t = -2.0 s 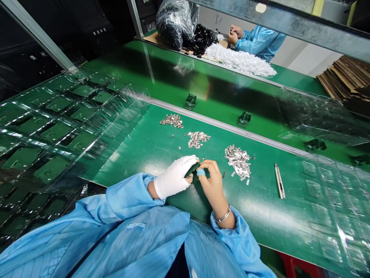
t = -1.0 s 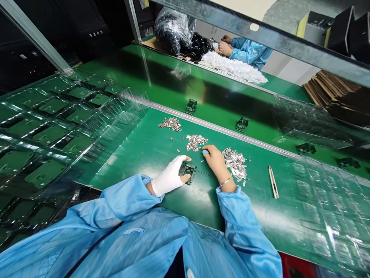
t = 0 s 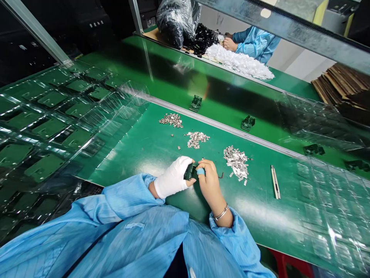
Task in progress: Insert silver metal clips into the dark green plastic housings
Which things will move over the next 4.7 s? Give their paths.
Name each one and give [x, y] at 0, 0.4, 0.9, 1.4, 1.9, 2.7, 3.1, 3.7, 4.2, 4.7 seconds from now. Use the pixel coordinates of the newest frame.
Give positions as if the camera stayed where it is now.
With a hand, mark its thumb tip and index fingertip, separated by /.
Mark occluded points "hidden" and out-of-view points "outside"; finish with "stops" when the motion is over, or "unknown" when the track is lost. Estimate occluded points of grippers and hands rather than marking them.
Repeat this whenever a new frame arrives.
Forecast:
dark green plastic housing: [191, 171] [191, 172] [185, 179] [191, 168] [186, 170] [185, 171] [185, 169] [186, 175] [187, 178] [191, 178]
black hex key: [220, 177] [220, 177] [220, 177] [202, 168] [200, 171] [197, 168] [202, 168] [209, 172] [217, 177] [217, 177]
left hand: [193, 179]/[194, 164] [192, 180]/[194, 164] [186, 170]/[185, 172] [187, 174]/[190, 159] [181, 177]/[186, 159] [180, 179]/[185, 161] [183, 178]/[184, 160] [184, 188]/[185, 161] [185, 186]/[193, 168] [198, 178]/[194, 175]
right hand: [202, 171]/[197, 170] [203, 172]/[196, 169] [196, 176]/[189, 173] [206, 173]/[201, 169] [210, 174]/[205, 172] [203, 178]/[197, 176] [208, 174]/[204, 172] [198, 176]/[196, 174] [238, 177]/[232, 172] [207, 179]/[204, 178]

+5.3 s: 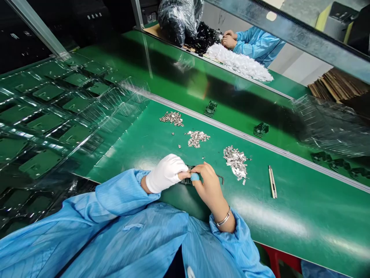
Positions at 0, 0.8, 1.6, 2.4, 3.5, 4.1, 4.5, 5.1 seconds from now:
dark green plastic housing: [187, 177] [187, 178] [189, 180] [190, 166] [178, 93] stops
left hand: [192, 175]/[185, 174] [187, 167]/[192, 166] [190, 165]/[191, 165] [188, 177]/[190, 159] [149, 78]/[144, 75] [48, 140]/[65, 130] unknown
right hand: [197, 175]/[192, 173] [194, 172]/[191, 170] [194, 171]/[192, 166] [194, 171]/[197, 159] [199, 174]/[197, 163] unknown

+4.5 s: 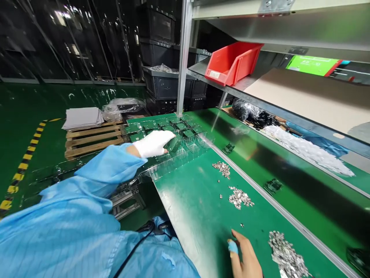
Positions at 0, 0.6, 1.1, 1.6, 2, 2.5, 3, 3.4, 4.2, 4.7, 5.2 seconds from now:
dark green plastic housing: hidden [223, 222] [228, 224] [228, 224] [228, 224] [228, 224] [229, 231] [228, 233] [229, 232] [227, 229] [222, 235]
right hand: [232, 244]/[230, 231] [218, 231]/[228, 209] [239, 228]/[243, 216] [240, 233]/[240, 218] [238, 236]/[235, 232] [237, 244]/[234, 245] [239, 240]/[235, 237] [238, 241]/[235, 237] [236, 241]/[234, 236] [234, 242]/[232, 230] [229, 241]/[224, 227]

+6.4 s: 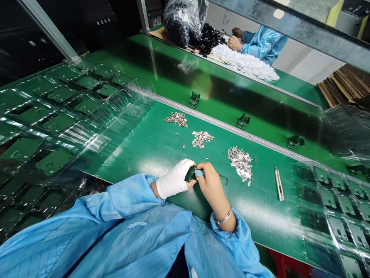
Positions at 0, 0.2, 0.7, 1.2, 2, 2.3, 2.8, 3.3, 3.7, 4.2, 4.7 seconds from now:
dark green plastic housing: [191, 174] [190, 172] [190, 178] [186, 177] [186, 177] [189, 183] [188, 173] [190, 175] [186, 182] [196, 171] [192, 170]
black hex key: [223, 177] [223, 177] [223, 177] [223, 177] [223, 177] [223, 177] [223, 177] [223, 177] [223, 177] [206, 169] [203, 167]
left hand: [194, 179]/[196, 166] [193, 176]/[197, 167] [192, 170]/[192, 172] [188, 166]/[191, 158] [197, 164]/[194, 167] [192, 176]/[188, 176] [194, 182]/[193, 168] [194, 184]/[195, 167] [187, 172]/[186, 174] [191, 182]/[193, 161] [185, 177]/[192, 160]
right hand: [202, 176]/[196, 170] [201, 176]/[196, 169] [199, 177]/[193, 171] [208, 154]/[203, 152] [199, 166]/[195, 166] [195, 179]/[193, 179] [201, 177]/[198, 177] [202, 175]/[197, 172] [197, 178]/[190, 175] [210, 172]/[205, 168] [208, 174]/[203, 172]

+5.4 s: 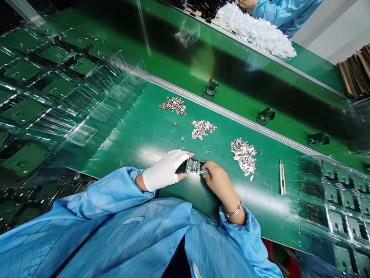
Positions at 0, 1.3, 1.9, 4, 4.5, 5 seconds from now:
dark green plastic housing: [191, 166] [190, 167] [191, 169] [191, 166] [188, 167] [180, 92]
black hex key: [203, 163] [219, 173] stops
silver metal clip: hidden [254, 178] [239, 174] hidden hidden hidden
left hand: [184, 173]/[192, 155] [185, 171]/[189, 152] [189, 170]/[190, 164] [180, 174]/[183, 153] [179, 169]/[181, 154] [181, 99]/[179, 89]
right hand: [209, 174]/[201, 171] [255, 181]/[249, 177] [242, 181]/[238, 178] unknown

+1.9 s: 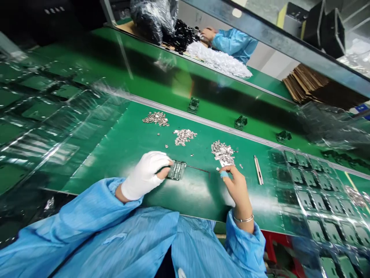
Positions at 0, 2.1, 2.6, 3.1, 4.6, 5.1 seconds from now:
dark green plastic housing: [175, 170] [177, 168] [174, 171] [160, 106] [158, 92] [158, 92]
left hand: [172, 169]/[173, 165] [164, 174]/[166, 157] [164, 172]/[165, 159] [161, 111]/[158, 104] [17, 183]/[20, 162] outside

